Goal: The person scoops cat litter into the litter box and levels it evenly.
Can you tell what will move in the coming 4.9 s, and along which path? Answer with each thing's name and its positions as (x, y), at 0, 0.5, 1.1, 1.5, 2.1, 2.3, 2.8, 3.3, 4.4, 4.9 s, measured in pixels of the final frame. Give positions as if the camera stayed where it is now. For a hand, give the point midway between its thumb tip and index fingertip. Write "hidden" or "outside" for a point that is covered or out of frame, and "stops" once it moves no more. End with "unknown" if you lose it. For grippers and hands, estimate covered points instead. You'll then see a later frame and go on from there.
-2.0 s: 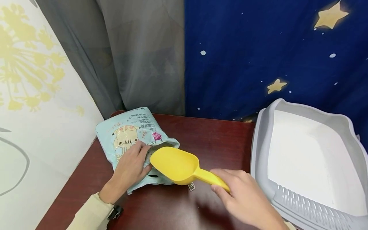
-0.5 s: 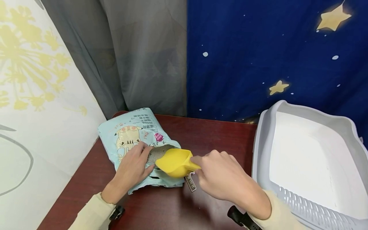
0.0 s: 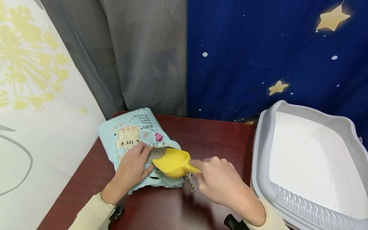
yellow plastic scoop: (176, 164) (174, 164) (171, 163) (172, 165) (177, 170) (178, 171) (179, 172) (177, 170) (179, 172) (179, 173)
right hand: (192, 173) (187, 174) (183, 171) (186, 174) (194, 184) (195, 186) (192, 187) (188, 184) (192, 188) (192, 190)

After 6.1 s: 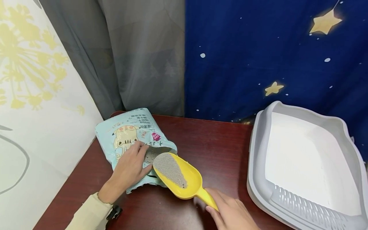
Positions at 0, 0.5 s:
yellow plastic scoop: (185, 181) (199, 177)
right hand: (200, 201) (215, 198)

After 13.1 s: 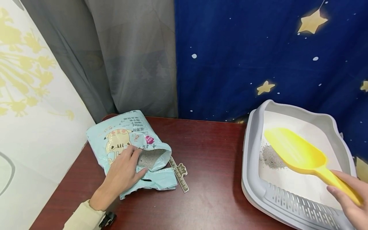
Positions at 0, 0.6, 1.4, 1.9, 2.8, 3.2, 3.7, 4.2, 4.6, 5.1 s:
yellow plastic scoop: (304, 157) (255, 158) (193, 175) (177, 172) (174, 170) (172, 167) (170, 167) (167, 166) stops
right hand: (332, 182) (277, 181) (213, 188) (194, 184) (193, 180) (191, 175) (189, 175) (182, 175) (178, 175) (177, 174)

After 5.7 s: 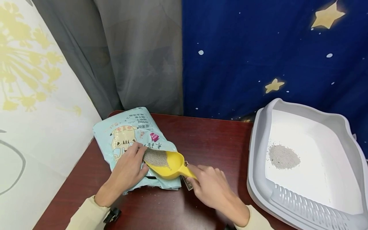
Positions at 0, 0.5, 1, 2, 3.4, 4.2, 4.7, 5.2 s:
yellow plastic scoop: (171, 165) (173, 167) (174, 169) (175, 169) (185, 177) (196, 178) (211, 177) (228, 173)
right hand: (184, 176) (186, 178) (188, 180) (190, 182) (201, 191) (215, 196) (231, 197) (248, 197)

